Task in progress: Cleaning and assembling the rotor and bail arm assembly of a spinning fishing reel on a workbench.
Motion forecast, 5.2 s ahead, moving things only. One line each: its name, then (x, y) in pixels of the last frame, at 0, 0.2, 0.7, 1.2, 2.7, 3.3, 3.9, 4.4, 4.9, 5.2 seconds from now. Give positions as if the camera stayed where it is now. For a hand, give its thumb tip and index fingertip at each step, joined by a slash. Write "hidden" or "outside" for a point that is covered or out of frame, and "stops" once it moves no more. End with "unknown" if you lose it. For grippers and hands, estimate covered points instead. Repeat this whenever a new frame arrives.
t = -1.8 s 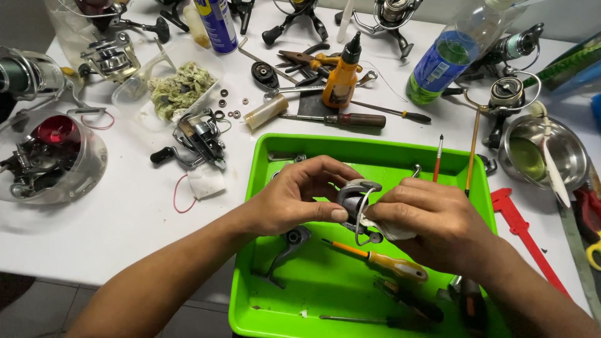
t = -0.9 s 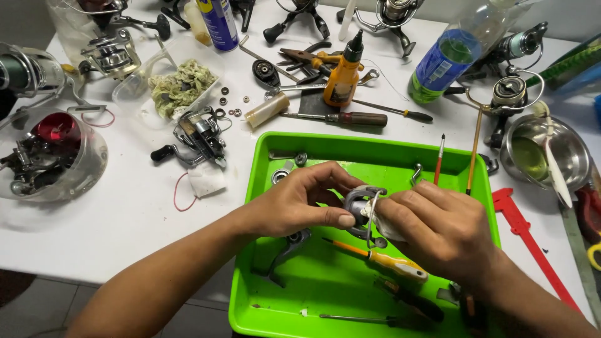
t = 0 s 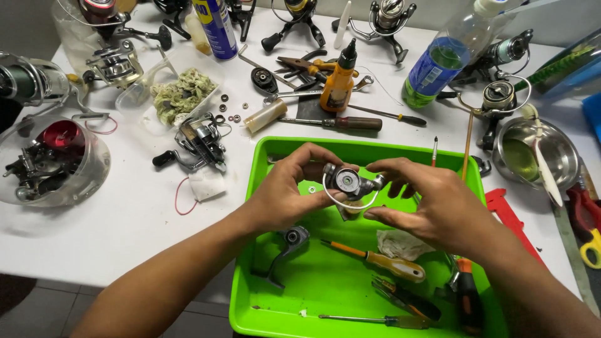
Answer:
reel rotor with wire bail arm: (348, 182) (359, 194) (360, 188) (361, 193) (386, 229) stops
gray reel body with foot: (294, 240) (294, 240) (294, 240) (294, 240) (295, 240) (365, 209) (353, 148) (269, 106) (275, 113) (266, 114)
small translucent plastic strip: hidden hidden hidden hidden (279, 161) (279, 161) (279, 161) (279, 161) (291, 161) (300, 160)
left hand: (342, 198)/(339, 165) (346, 208)/(349, 179) (347, 204)/(344, 178) (346, 207)/(345, 183) (289, 267)/(274, 263) (344, 219)/(340, 222) (321, 144)/(347, 119) (239, 88)/(257, 82) (258, 90)/(269, 84) (238, 88)/(260, 84)
right hand: (370, 222)/(368, 172) (359, 218)/(355, 181) (373, 213)/(360, 175) (363, 208)/(360, 180) (399, 249)/(388, 213) (381, 226)/(365, 193) (367, 153)/(360, 136) (303, 155)/(299, 146) (276, 155)/(289, 160) (299, 151)/(293, 152)

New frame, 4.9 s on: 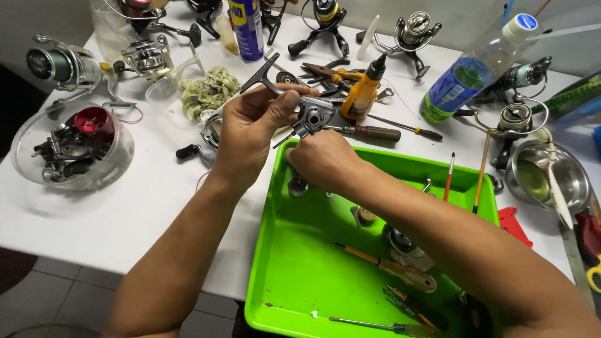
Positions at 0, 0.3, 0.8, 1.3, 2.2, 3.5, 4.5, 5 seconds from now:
gray reel body with foot: (314, 115) (307, 115) (371, 202) (382, 219) (338, 223) (342, 235) stops
small translucent plastic strip: (317, 163) (328, 163) (410, 191) (403, 196) (384, 200) (370, 209) (390, 201) (387, 207)
left hand: (302, 93)/(310, 88) (285, 89)/(304, 87) (363, 183)/(376, 179) (380, 208)/(388, 205) (331, 238)/(330, 227) (371, 207)/(360, 205) (376, 209)/(360, 208) (379, 194)/(377, 189)
right hand: (298, 157)/(310, 163) (329, 154)/(321, 155) (415, 216)/(408, 205) (403, 191)/(394, 184) (399, 200)/(393, 189) (401, 220)/(400, 208) (403, 191)/(413, 189) (428, 247)/(425, 225)

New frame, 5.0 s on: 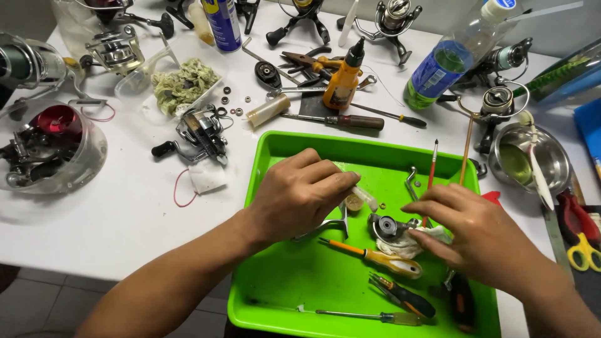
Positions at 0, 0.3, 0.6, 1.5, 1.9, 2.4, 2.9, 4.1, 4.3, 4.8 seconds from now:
crumpled white tissue: (409, 244) (414, 241) (424, 249) (372, 219) (421, 199) (390, 226) (391, 235) (388, 235) (388, 238) (385, 245)
small translucent plastic strip: (364, 197) (367, 203) (364, 204) (369, 205) (371, 206) (370, 214) (373, 221) stops
left hand: (355, 184)/(354, 180) (358, 192)/(361, 183) (358, 195)/(360, 184) (356, 198)/(355, 198) (358, 200)/(353, 191) (359, 203)/(351, 201) (367, 224)/(357, 210) (360, 217)/(358, 215) stops
right hand: (410, 236)/(406, 213) (425, 250)/(427, 227) (450, 265)/(453, 257) (374, 229)/(361, 210) (413, 211)/(413, 191) (390, 217)/(385, 228) (390, 220)/(380, 239) (387, 231)/(383, 245) (396, 231)/(386, 245) (382, 239)/(403, 249)

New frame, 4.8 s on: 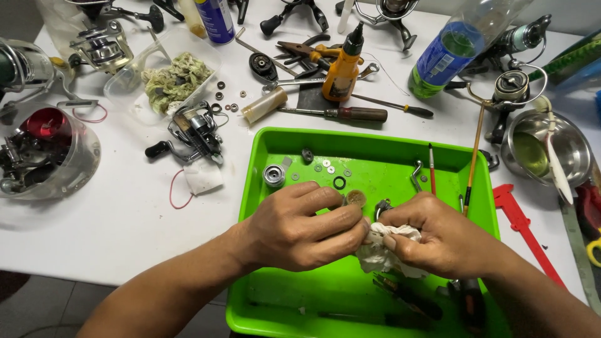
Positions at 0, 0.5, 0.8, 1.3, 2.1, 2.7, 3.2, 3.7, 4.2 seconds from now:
crumpled white tissue: (387, 248) (390, 206) (381, 222) (379, 197) (375, 200) (415, 183) (445, 265) (451, 248) (451, 248)
small translucent plastic strip: (370, 231) (373, 221) (348, 205) (349, 186) (360, 191) (369, 195) (354, 171) (341, 155) (338, 137)
green plastic tray: (366, 236) (366, 236) (366, 236) (366, 236) (366, 236) (366, 236) (366, 236) (366, 236) (368, 223)
left hand: (359, 227)/(358, 223) (364, 223)/(363, 208) (364, 224)/(365, 201) (347, 188)/(345, 187) (356, 213)/(355, 194) (360, 209)/(367, 153) (348, 184)/(353, 170) (339, 167)/(334, 163) (337, 148)/(333, 145)
right hand: (383, 241)/(406, 251) (397, 198)/(381, 201) (381, 221)/(386, 237) (385, 204)/(374, 184) (377, 216)/(367, 199) (408, 196)/(402, 169) (450, 273)/(441, 253) (465, 236)/(469, 223) (459, 180)/(458, 179)

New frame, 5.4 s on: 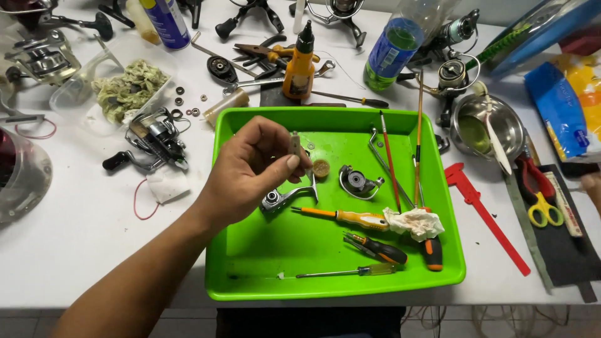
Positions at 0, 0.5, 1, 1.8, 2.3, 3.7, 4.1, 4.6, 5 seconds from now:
small translucent plastic strip: (295, 145) (306, 155) (295, 150) hidden hidden (318, 170) (315, 174) stops
yellow-handled scissors: (542, 207) (547, 208) (464, 182) (337, 141) (344, 145) (346, 199) (346, 203) (345, 199) (346, 197)
left hand: (296, 159)/(289, 150) (304, 168)/(299, 161) (299, 162)/(291, 158) (336, 184)/(325, 183) (321, 189)/(318, 195) (316, 181)/(329, 166) stops

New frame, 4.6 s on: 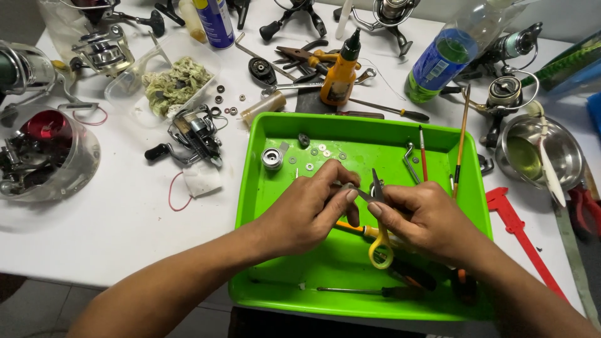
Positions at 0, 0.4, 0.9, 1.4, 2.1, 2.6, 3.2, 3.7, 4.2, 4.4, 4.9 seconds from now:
small translucent plastic strip: (348, 188) (349, 188) (357, 199) (366, 210) (365, 196) (354, 176) (355, 179) stops
yellow-handled scissors: (380, 218) (381, 216) (396, 204) (401, 196) (400, 191) (379, 196) (376, 198) (376, 200) (376, 201) stops
left hand: (353, 192)/(361, 183) (353, 192)/(360, 183) (354, 183)/(357, 180) (359, 204)/(348, 196) (359, 207)/(361, 200) (354, 191)/(356, 178) (355, 194)/(350, 188) (354, 195)/(347, 199) (353, 196)/(344, 202) (353, 198)/(346, 203) (356, 202)/(339, 204)
right hand: (373, 207)/(393, 227) (374, 206)/(393, 226) (374, 225)/(381, 214) (379, 214)/(375, 203) (381, 196)/(378, 198) (377, 204)/(387, 223) (374, 208)/(388, 226) (375, 208)/(388, 228) (376, 210)/(391, 231) (377, 212)/(393, 233) (372, 219)/(403, 235)

